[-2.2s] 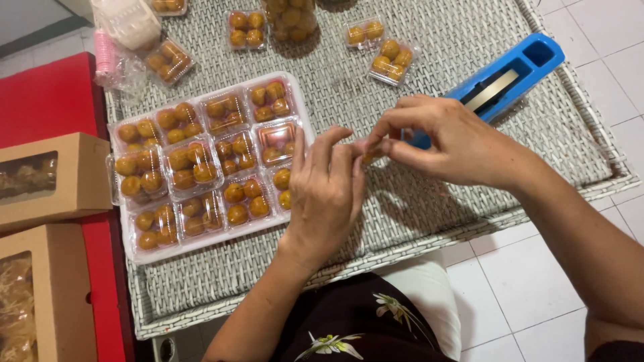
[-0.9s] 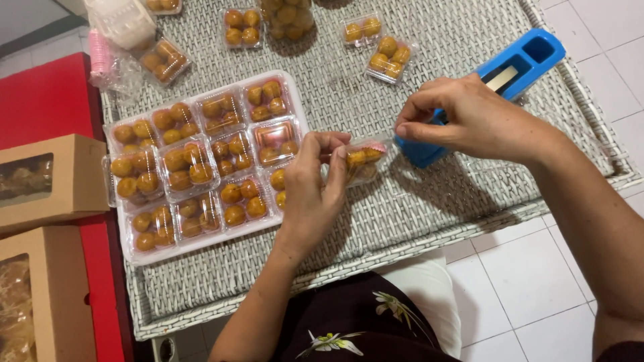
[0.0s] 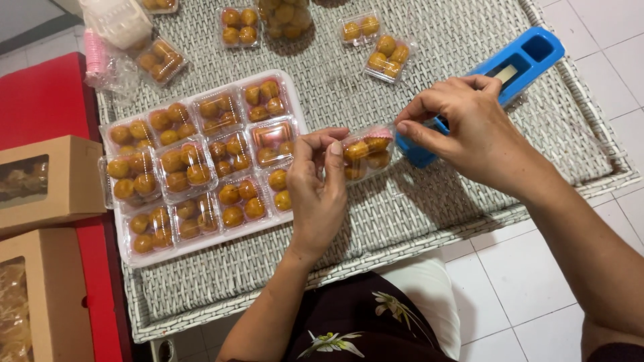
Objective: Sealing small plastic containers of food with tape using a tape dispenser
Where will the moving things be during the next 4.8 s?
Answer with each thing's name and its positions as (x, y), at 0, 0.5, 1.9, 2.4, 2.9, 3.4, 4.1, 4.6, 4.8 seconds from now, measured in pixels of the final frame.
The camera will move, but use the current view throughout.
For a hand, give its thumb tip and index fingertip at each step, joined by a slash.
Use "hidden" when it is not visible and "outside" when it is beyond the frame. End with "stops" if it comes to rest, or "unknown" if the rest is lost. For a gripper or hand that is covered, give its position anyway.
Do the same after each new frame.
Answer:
small clear plastic box of round pastries: (366, 154) (366, 154) (382, 164) (382, 160) (404, 160) (409, 165) (409, 169) stops
blue tape dispenser: (491, 80) (491, 80) (491, 80) (496, 82) (493, 82) (492, 81) (480, 80) stops
left hand: (337, 145)/(340, 139) (336, 147)/(339, 142) (369, 150)/(370, 135) (377, 147)/(379, 145) (402, 146)/(401, 144) (401, 144)/(399, 145) (403, 149)/(399, 147) (402, 151)/(398, 152) (401, 151)/(396, 153)
right hand: (400, 132)/(404, 128) (400, 134)/(403, 129) (404, 145)/(411, 146) (408, 142)/(404, 140) (427, 146)/(427, 140) (437, 134)/(440, 133) (437, 140)/(447, 132) (438, 135)/(460, 139) (437, 136)/(452, 136)

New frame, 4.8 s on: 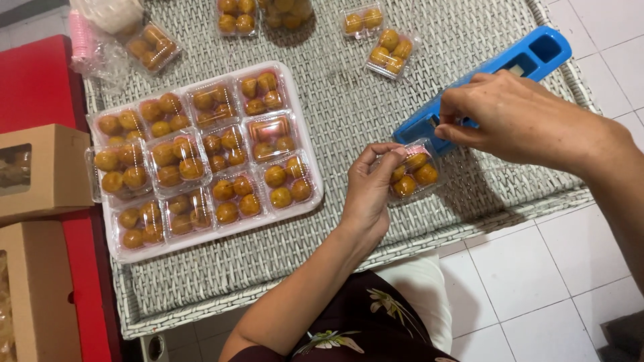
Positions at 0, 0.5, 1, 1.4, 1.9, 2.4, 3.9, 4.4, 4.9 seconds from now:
small clear plastic box of round pastries: (414, 172) (415, 174) (413, 176) (385, 178) (347, 183) (319, 185) (301, 184) (306, 184) (307, 193)
blue tape dispenser: (485, 76) (486, 75) (486, 71) (478, 90) stops
left hand: (403, 151)/(398, 153) (405, 152)/(399, 154) (404, 152)/(402, 154) (371, 159)/(368, 159) (339, 174)/(340, 170) (321, 186)/(322, 184) (296, 209)/(290, 202) (291, 196)/(291, 191) (281, 187)/(283, 186)
right hand: (440, 136)/(456, 137) (443, 132)/(463, 134) (444, 120)/(464, 127) (453, 146)/(441, 135) (410, 150)/(425, 142) (360, 170)/(355, 165) (346, 183)/(358, 191) (340, 181)/(347, 163) (337, 185)/(335, 179)

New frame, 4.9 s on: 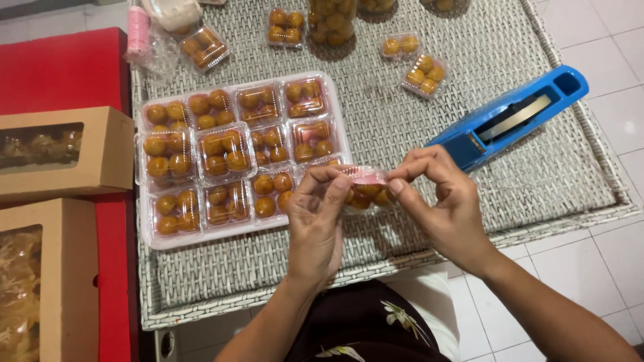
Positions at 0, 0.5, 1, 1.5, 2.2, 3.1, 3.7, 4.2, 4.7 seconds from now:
small clear plastic box of round pastries: (366, 189) (369, 200) (371, 205) (364, 209) (374, 218) (344, 232) (330, 233) (313, 159) (287, 138)
left hand: (344, 181)/(345, 181) (350, 188)/(350, 184) (349, 191)/(351, 188) (336, 194)/(333, 197) (348, 197)/(348, 201) (321, 195)/(320, 192) (292, 208)/(293, 215) (261, 218)/(248, 202) (263, 194)/(251, 169)
right hand: (393, 184)/(391, 179) (390, 183)/(389, 186) (404, 178)/(394, 171) (394, 179)/(390, 179) (406, 193)/(414, 193) (329, 201)/(336, 206) (349, 201)/(348, 209) (328, 155)/(322, 144) (270, 138)/(271, 128)

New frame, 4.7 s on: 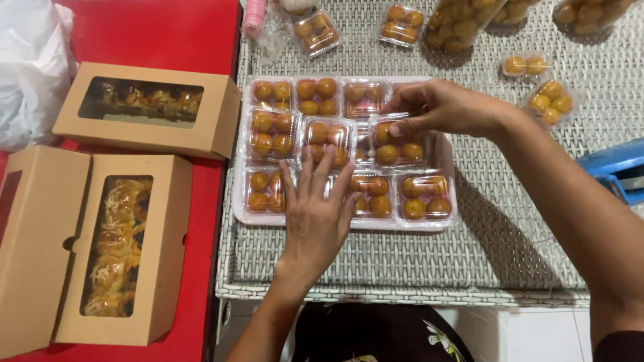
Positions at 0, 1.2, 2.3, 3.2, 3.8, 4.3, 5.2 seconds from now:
small clear plastic box of round pastries: (316, 33) (314, 32) (392, 162) (470, 251) (522, 271) (531, 260) (520, 235)
blue tape dispenser: (619, 173) (619, 173) (619, 173) (619, 173) (624, 172) outside outside
left hand: (359, 195)/(353, 167) (306, 249)/(315, 235) (350, 186)/(358, 190) (486, 254)/(482, 226) (527, 259)/(509, 243) (543, 252)/(528, 238) (536, 231)/(530, 213)
right hand: (385, 141)/(381, 129) (321, 38)/(339, 29) (422, 158)/(409, 134) (494, 242)/(490, 241) (635, 174)/(609, 159) (643, 221)/(623, 217) outside/(635, 199)

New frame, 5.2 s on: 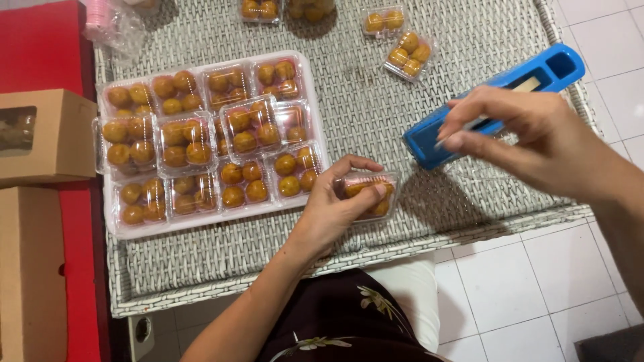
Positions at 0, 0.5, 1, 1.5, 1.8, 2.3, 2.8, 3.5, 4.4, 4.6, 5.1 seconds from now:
small clear plastic box of round pastries: (367, 196) (352, 181) (349, 176) (350, 174) (350, 177) (353, 177) (349, 181) (369, 177) (362, 162) (365, 163) (380, 161)
left hand: (384, 188)/(381, 172) (375, 179)/(370, 167) (376, 174)/(367, 162) (376, 165)/(372, 164) (376, 168)/(371, 162) (371, 170)/(366, 164) (373, 173)/(365, 166) (378, 177)/(384, 163) (369, 153)/(371, 151) (374, 157)/(375, 156) (370, 151)/(372, 149)
right hand: (452, 147)/(440, 141) (389, 165)/(403, 166) (380, 170)/(391, 163) (380, 158)/(396, 157) (379, 158)/(401, 157) (384, 161)/(392, 155) (384, 170)/(395, 162) (393, 168)/(394, 170) (393, 148)/(395, 142) (398, 155)/(402, 148) (416, 112)/(398, 128)

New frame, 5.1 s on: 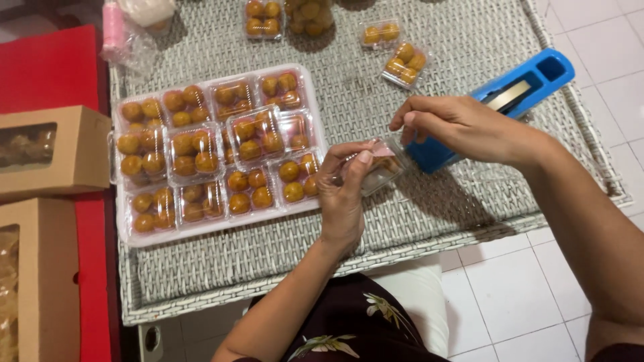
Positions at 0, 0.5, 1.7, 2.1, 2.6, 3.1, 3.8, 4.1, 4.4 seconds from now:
small clear plastic box of round pastries: (376, 164) (395, 152) (388, 148) (374, 142) (369, 138) (368, 143) (383, 166) (381, 162) (378, 162)
left hand: (367, 154)/(369, 153) (373, 146)/(373, 141) (362, 144)/(361, 138) (341, 143)/(341, 135) (337, 137)/(333, 130) (339, 143)/(334, 132) (367, 155)/(364, 151) stops
right hand: (409, 117)/(394, 133) (416, 126)/(404, 131) (439, 124)/(436, 127) (416, 123)/(417, 124) (410, 122)/(403, 118) (405, 124)/(403, 125) (410, 148)/(415, 153) (411, 142)/(405, 133) (391, 160)/(395, 143)

